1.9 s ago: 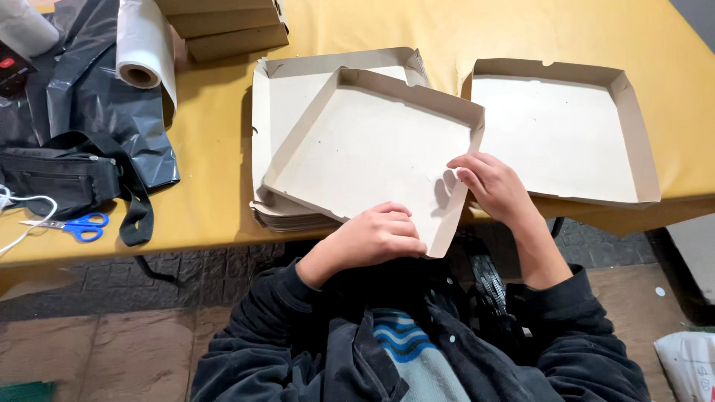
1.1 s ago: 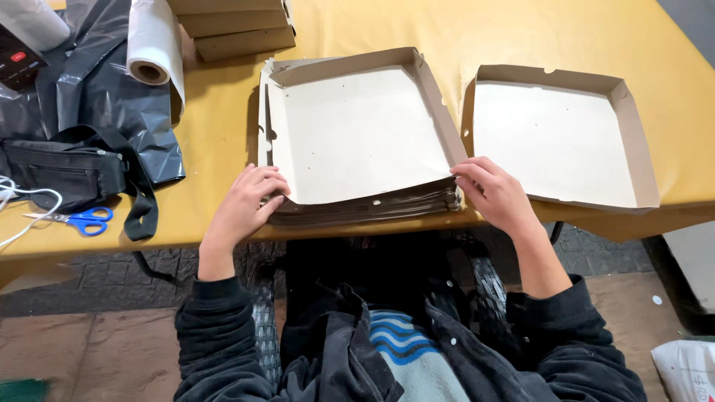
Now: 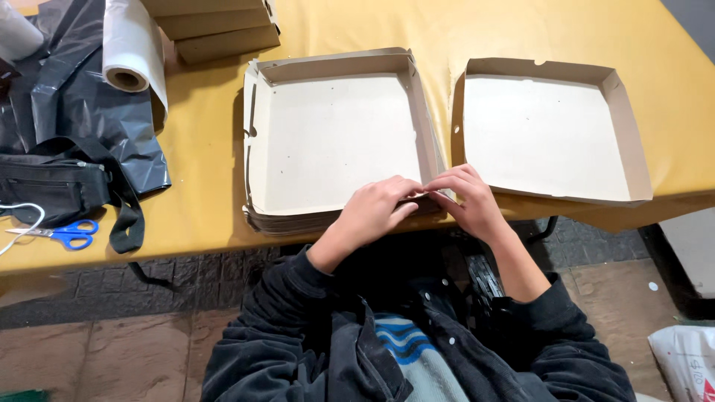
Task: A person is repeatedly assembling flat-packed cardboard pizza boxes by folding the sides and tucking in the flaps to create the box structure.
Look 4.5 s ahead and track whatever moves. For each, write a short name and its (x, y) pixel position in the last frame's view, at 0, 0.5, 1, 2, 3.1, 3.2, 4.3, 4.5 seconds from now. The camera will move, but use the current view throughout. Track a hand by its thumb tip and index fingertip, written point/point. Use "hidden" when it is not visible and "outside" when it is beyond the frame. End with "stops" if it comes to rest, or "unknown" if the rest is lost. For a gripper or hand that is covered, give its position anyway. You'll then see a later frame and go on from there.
shallow cardboard pizza box tray: (342, 136) (340, 136) (358, 147) (341, 135) (335, 129) stops
left hand: (417, 206)/(420, 192) (417, 192)/(425, 177) (435, 221)/(432, 220) (286, 215)/(287, 215) (399, 195)/(401, 184) (414, 194)/(415, 184) (421, 176)/(423, 171) (421, 176)/(423, 173)
right hand: (430, 196)/(425, 188) (428, 191)/(429, 179) (457, 165)/(446, 161) (450, 164)/(448, 161) (429, 184)/(427, 168) (431, 185)/(429, 170) (426, 188)/(427, 178) (425, 189)/(425, 175)

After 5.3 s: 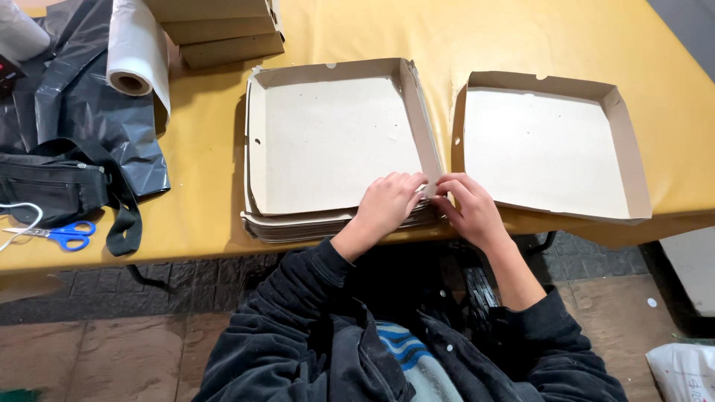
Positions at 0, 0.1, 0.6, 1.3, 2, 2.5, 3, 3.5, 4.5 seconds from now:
shallow cardboard pizza box tray: (550, 144) (550, 144) (550, 144) (550, 144) (550, 144) (549, 145) (549, 142) (481, 120) (340, 137)
left hand: (422, 195)/(422, 184) (420, 197)/(420, 184) (327, 213)/(321, 192) (303, 217)/(296, 193) (303, 215)/(296, 191) (354, 215)/(356, 204) (455, 214)/(469, 185) (419, 181)/(423, 176) (287, 218)/(271, 217)
right hand: (433, 197)/(438, 193) (436, 195)/(441, 193) (427, 194)/(445, 202) (418, 209)/(426, 192) (455, 199)/(458, 177) (516, 214)/(510, 199) (523, 198)/(517, 193) (472, 193)/(463, 187) (433, 186)/(431, 184)

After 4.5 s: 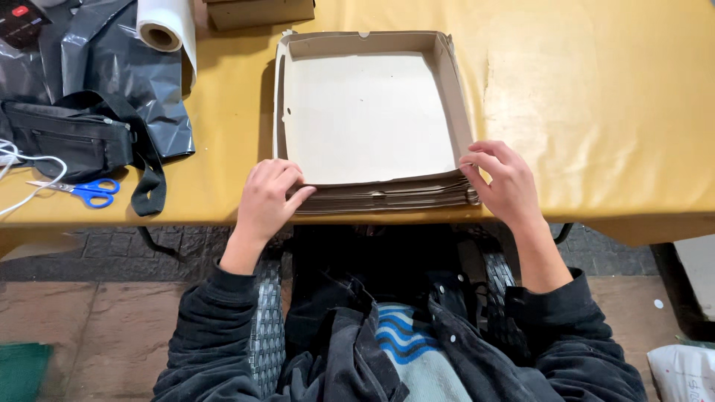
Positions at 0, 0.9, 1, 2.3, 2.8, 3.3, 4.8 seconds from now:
shallow cardboard pizza box tray: (371, 109) (372, 108) (373, 107) (371, 106) (375, 106) (390, 135) (370, 115)
left hand: (314, 188)/(298, 186) (447, 173)/(452, 159) (452, 170)/(456, 157) (460, 178)/(459, 161) (461, 179)/(451, 177) (451, 234)/(445, 228) (390, 188)/(392, 176)
right hand: (465, 166)/(463, 163) (467, 166)/(471, 150) (467, 167)/(472, 150) (473, 161)/(476, 144) (483, 154)/(474, 144) (483, 166)/(489, 155) (449, 182)/(446, 179)

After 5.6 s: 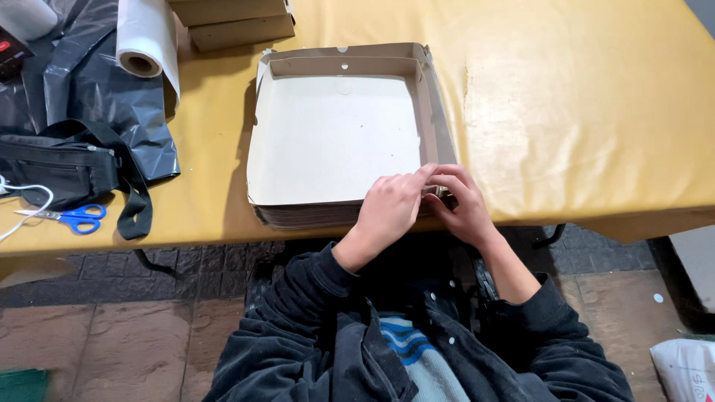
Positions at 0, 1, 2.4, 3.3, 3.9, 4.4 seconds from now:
shallow cardboard pizza box tray: (342, 132) (356, 151) (347, 132) (356, 125) stops
left hand: (418, 191)/(435, 167) (421, 243)/(431, 239) (306, 207)/(304, 197) (316, 221)/(308, 209) (297, 202)/(302, 192) (332, 199)/(325, 188)
right hand: (424, 194)/(425, 180) (455, 159)/(454, 158) (444, 174)/(445, 167) (449, 174)/(448, 166) (452, 168)/(458, 159) (449, 174)/(447, 168)

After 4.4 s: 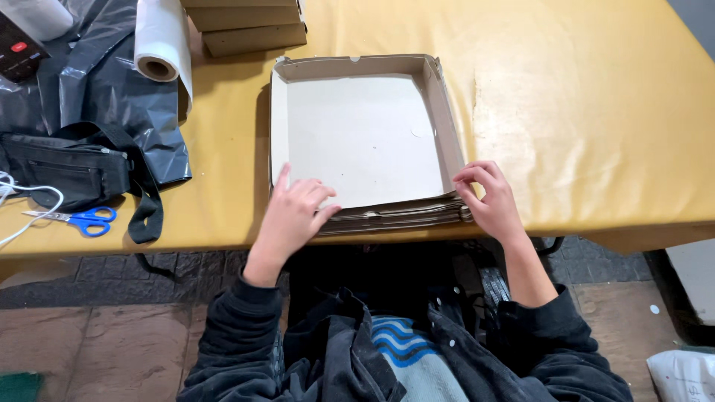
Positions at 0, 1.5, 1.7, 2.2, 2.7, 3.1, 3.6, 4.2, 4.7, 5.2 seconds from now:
shallow cardboard pizza box tray: (362, 134) (356, 132) (356, 132) (371, 147) (387, 176) (399, 190) (418, 204) (430, 206) (407, 166) (380, 152)
left hand: (341, 207)/(334, 195) (443, 185)/(444, 177) (447, 193)/(445, 185) (459, 231)/(455, 220) (445, 284)/(442, 275) (420, 304)/(429, 298) (395, 322)/(412, 314) (360, 316)/(394, 318) (335, 236)/(348, 236) (318, 195)/(331, 192)
right hand: (457, 184)/(455, 178) (452, 180)/(452, 166) (457, 178)/(454, 165) (480, 173)/(470, 160) (487, 187)/(473, 165) (507, 175)/(513, 168) (527, 178)/(569, 154) (549, 176)/(588, 165) (517, 171)/(554, 159) (479, 188)/(475, 180)

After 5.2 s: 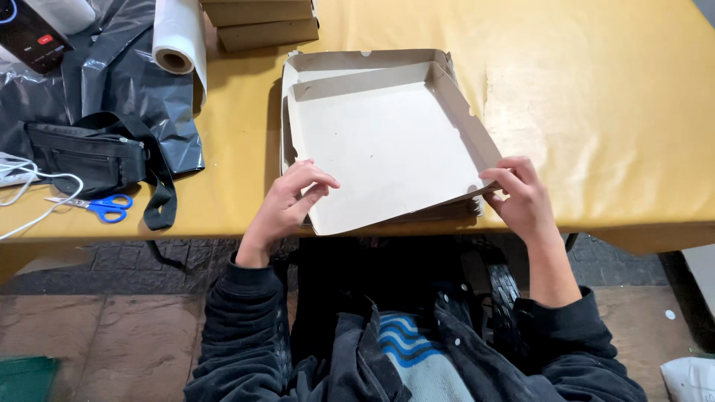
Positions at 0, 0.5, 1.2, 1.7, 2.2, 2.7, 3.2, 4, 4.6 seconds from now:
shallow cardboard pizza box tray: (389, 145) (369, 135) (358, 135) (359, 133) (363, 131) (373, 126) (371, 129) (371, 131) (366, 136)
left hand: (326, 186)/(339, 184) (413, 213)/(417, 196) (437, 197)/(440, 191) (414, 200)/(411, 186) (311, 171)/(305, 164) (326, 187)/(315, 173) (318, 200)/(304, 174) (317, 197)/(296, 168) (372, 187)/(373, 161)
right hand: (487, 184)/(484, 175) (467, 204)/(458, 187) (444, 203)/(441, 188) (456, 196)/(458, 178) (457, 176)/(459, 179) (471, 171)/(470, 164) (462, 187)/(467, 167) (460, 200)/(465, 163) (451, 159)/(449, 145)

